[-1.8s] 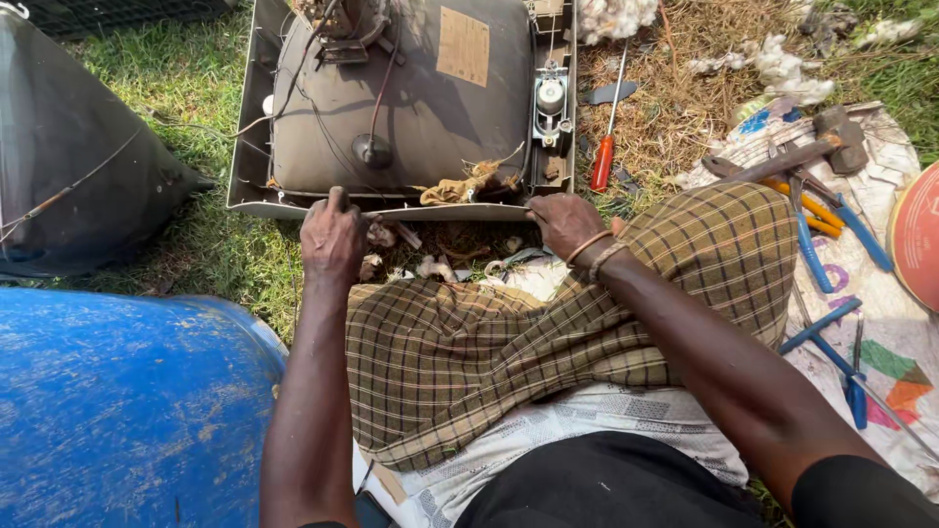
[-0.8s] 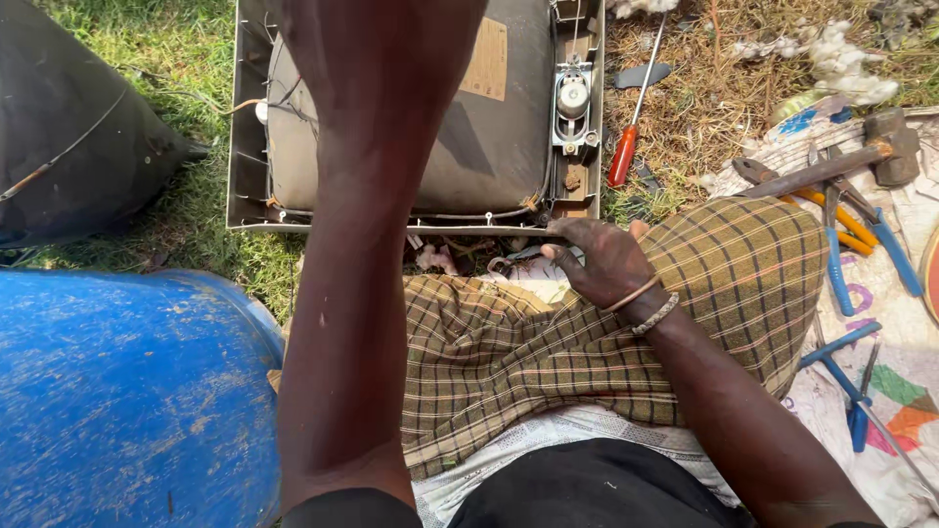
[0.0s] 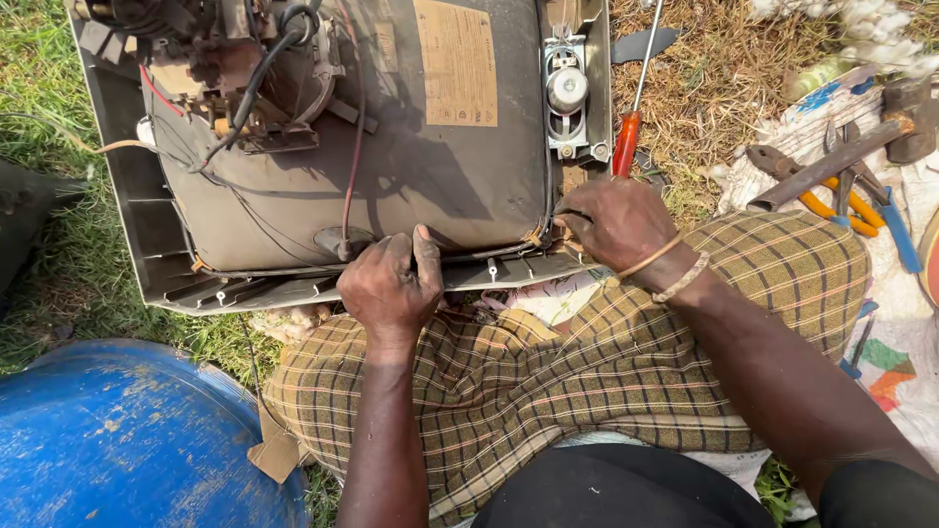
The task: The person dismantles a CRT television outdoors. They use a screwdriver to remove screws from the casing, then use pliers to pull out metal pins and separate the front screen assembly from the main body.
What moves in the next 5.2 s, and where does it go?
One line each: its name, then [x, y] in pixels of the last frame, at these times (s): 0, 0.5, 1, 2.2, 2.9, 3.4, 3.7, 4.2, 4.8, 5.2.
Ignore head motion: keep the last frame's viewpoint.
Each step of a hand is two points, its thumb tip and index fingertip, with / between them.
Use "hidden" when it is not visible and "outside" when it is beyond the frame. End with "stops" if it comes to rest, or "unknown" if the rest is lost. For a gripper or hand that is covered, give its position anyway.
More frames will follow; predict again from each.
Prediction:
open CRT television: [352, 132] [396, 128] [431, 92] [367, 112] stops
blue T-handle socket wrench: [860, 314] [860, 314] [854, 395] [748, 195] [654, 215] [623, 193] [633, 181] [637, 191] [635, 185] [640, 153]
left hand: [417, 224]/[410, 261] [430, 209]/[420, 239] [433, 191]/[412, 198] [590, 202]/[589, 195] [599, 235]/[606, 208] [609, 189]/[612, 172] [610, 185]/[617, 175] [603, 182]/[616, 154] [600, 190]/[608, 169] [603, 177]/[596, 166]
right hand: [566, 215]/[565, 209] outside [830, 304]/[836, 307] [747, 180]/[726, 137] [602, 222]/[580, 140] [658, 270]/[670, 130] [619, 132]/[616, 119] [616, 147]/[603, 120] [613, 136]/[613, 103] [650, 140]/[653, 127]

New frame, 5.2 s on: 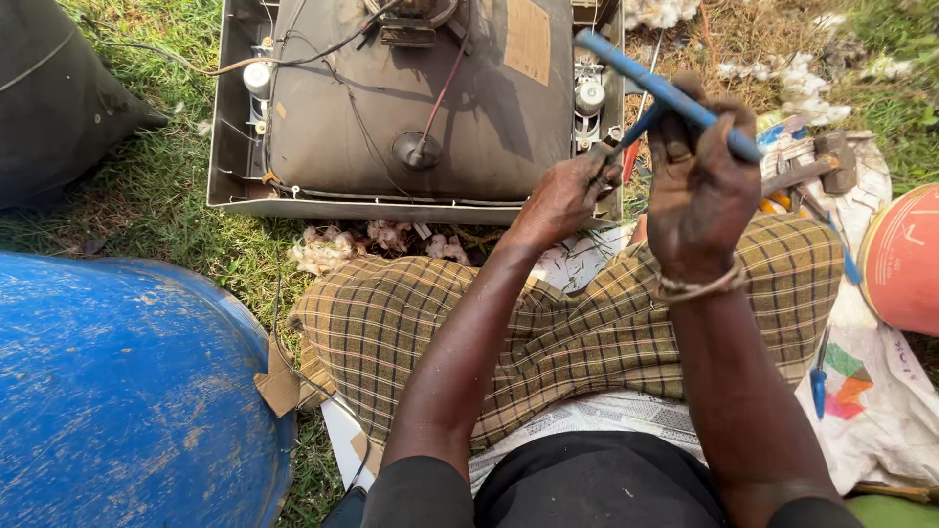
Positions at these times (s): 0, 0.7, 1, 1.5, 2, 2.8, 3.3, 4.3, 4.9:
blue T-handle socket wrench: [635, 132] [602, 158] [661, 165] [665, 194] [658, 196] [641, 188] [655, 203] [683, 202] [685, 205]
left hand: [612, 177]/[606, 169] [594, 199]/[604, 191] [604, 198]/[611, 193] [601, 219]/[610, 213] [604, 224]/[612, 217] [614, 224]/[618, 202] [616, 230]/[626, 207] [587, 218]/[579, 219] [597, 215]/[581, 219]
right hand: [641, 113]/[643, 105] [579, 181]/[584, 157] [665, 136]/[668, 111] [696, 199]/[699, 142] [681, 191]/[686, 165] [627, 198]/[639, 181] [624, 213]/[641, 192] [660, 208]/[675, 183] [673, 213]/[696, 173]

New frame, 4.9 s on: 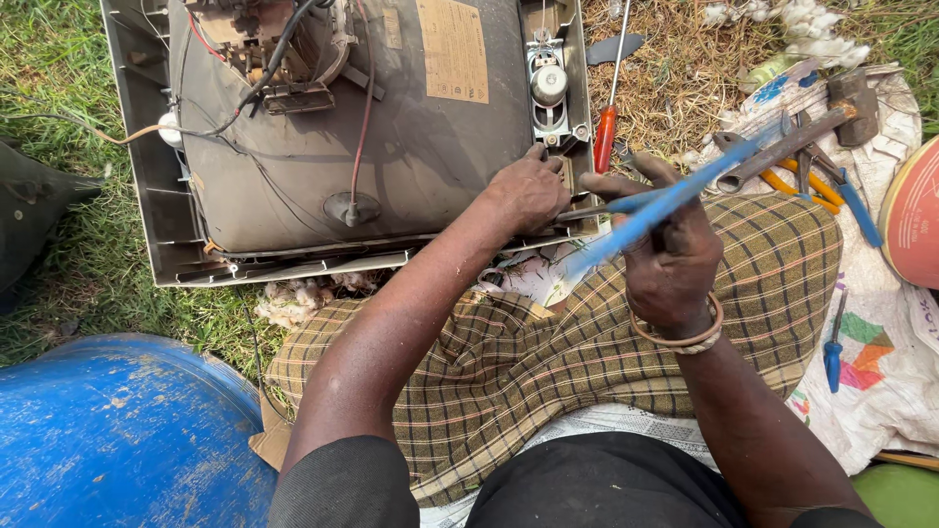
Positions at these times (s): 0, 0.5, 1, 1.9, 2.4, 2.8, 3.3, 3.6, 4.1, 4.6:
open CRT television: [352, 117] [352, 117] [352, 117] [352, 117] [352, 117] [350, 87] [304, 71] [337, 117] [309, 237] [309, 237]
blue T-handle socket wrench: [624, 205] [793, 228] [657, 276] [633, 85] [652, 23] outside [633, 133] [575, 185] [486, 265] [498, 250]
red-handled screwdriver: [607, 117] [607, 117] [607, 117] [607, 117] [654, 39] [837, 44] [804, 259] hidden hidden hidden
left hand: [552, 202]/[537, 207] [752, 72]/[719, 26] [390, 171]/[373, 164] [280, 264]/[261, 253] [289, 262]/[266, 249] [283, 249]/[256, 237] [335, 207]/[304, 229] [454, 226]/[434, 224] [459, 283]/[463, 264] [462, 262]/[463, 252]
right hand: [612, 215]/[632, 169] [843, 210]/[852, 190] [672, 236]/[649, 214] [606, 74]/[619, 76] [626, 10]/[630, 18] outside/[809, 10] [596, 144]/[615, 90] unknown

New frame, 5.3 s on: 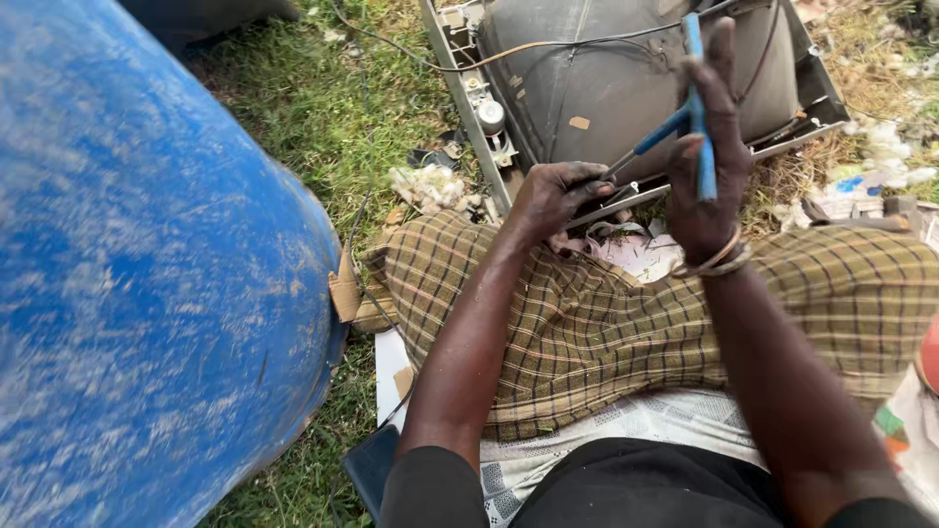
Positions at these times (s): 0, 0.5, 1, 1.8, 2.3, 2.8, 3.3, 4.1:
blue T-handle socket wrench: [646, 144] [626, 169] [656, 175] [647, 198] [656, 223] [661, 216] [661, 201] [638, 203]
left hand: [607, 184]/[611, 170] [593, 203]/[599, 190] [601, 219]/[610, 203] [599, 231]/[603, 220] [599, 240]/[605, 234] [599, 242]/[604, 229] [610, 241]/[612, 224] [599, 238]/[607, 219]
right hand: [641, 125]/[629, 104] [646, 136]/[629, 104] [655, 134]/[641, 116] [671, 197]/[651, 154] [669, 205]/[644, 168] [649, 194]/[637, 158] [642, 206]/[653, 183] [622, 197]/[637, 177]

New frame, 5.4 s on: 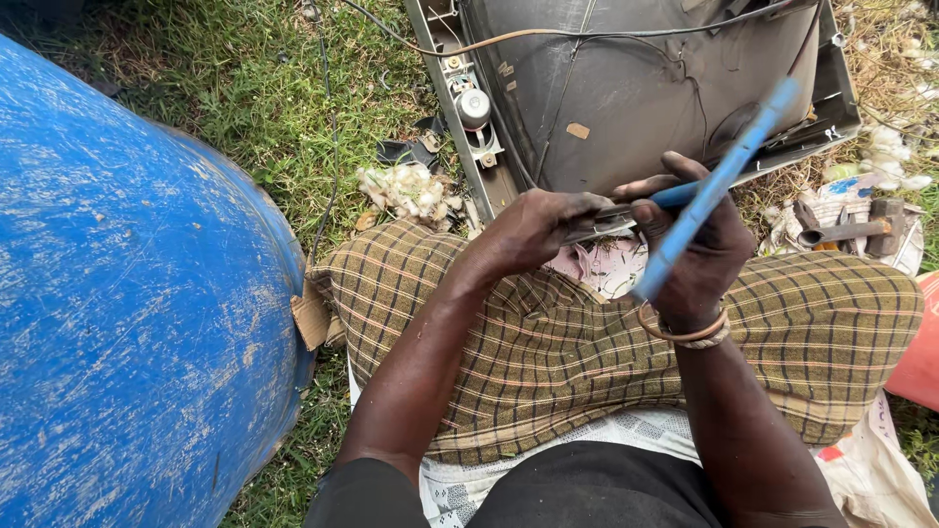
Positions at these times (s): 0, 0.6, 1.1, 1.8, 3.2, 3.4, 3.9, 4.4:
blue T-handle socket wrench: [663, 199] [665, 189] [651, 204] [641, 209] [640, 187] [646, 181] [644, 186] [812, 264]
left hand: [600, 228]/[619, 204] [603, 226]/[599, 202] [555, 214]/[543, 193] [525, 191]/[528, 160] [514, 211]/[515, 212] [514, 207]/[516, 210] [513, 205]/[513, 200] [535, 215]/[510, 205]
right hand: [641, 197]/[668, 158] [655, 205]/[679, 175] [640, 199]/[661, 180] [657, 211]/[689, 180] [688, 220]/[653, 188] [663, 177]/[655, 125] [700, 227]/[652, 200] [845, 280]/[849, 265]

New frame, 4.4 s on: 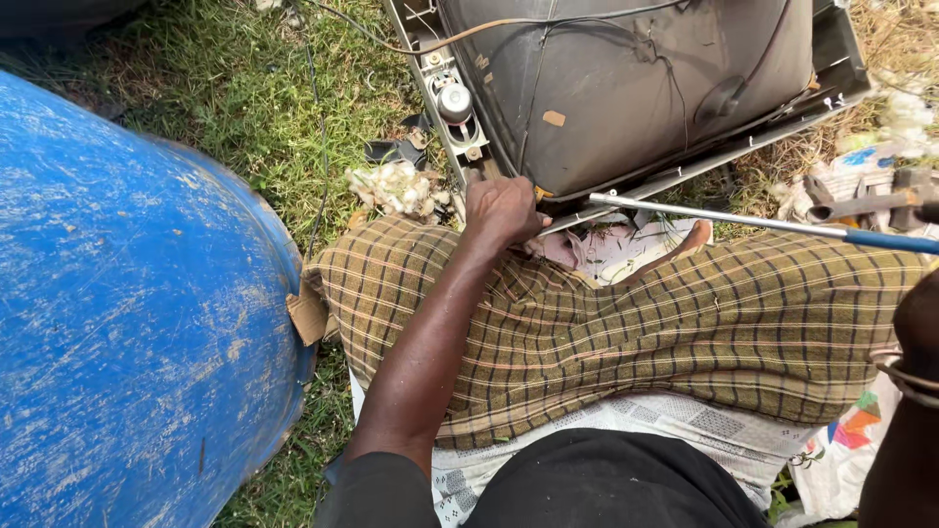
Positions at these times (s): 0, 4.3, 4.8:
blue T-handle socket wrench: [836, 233] outside outside
left hand: [542, 212]/[516, 204] outside outside

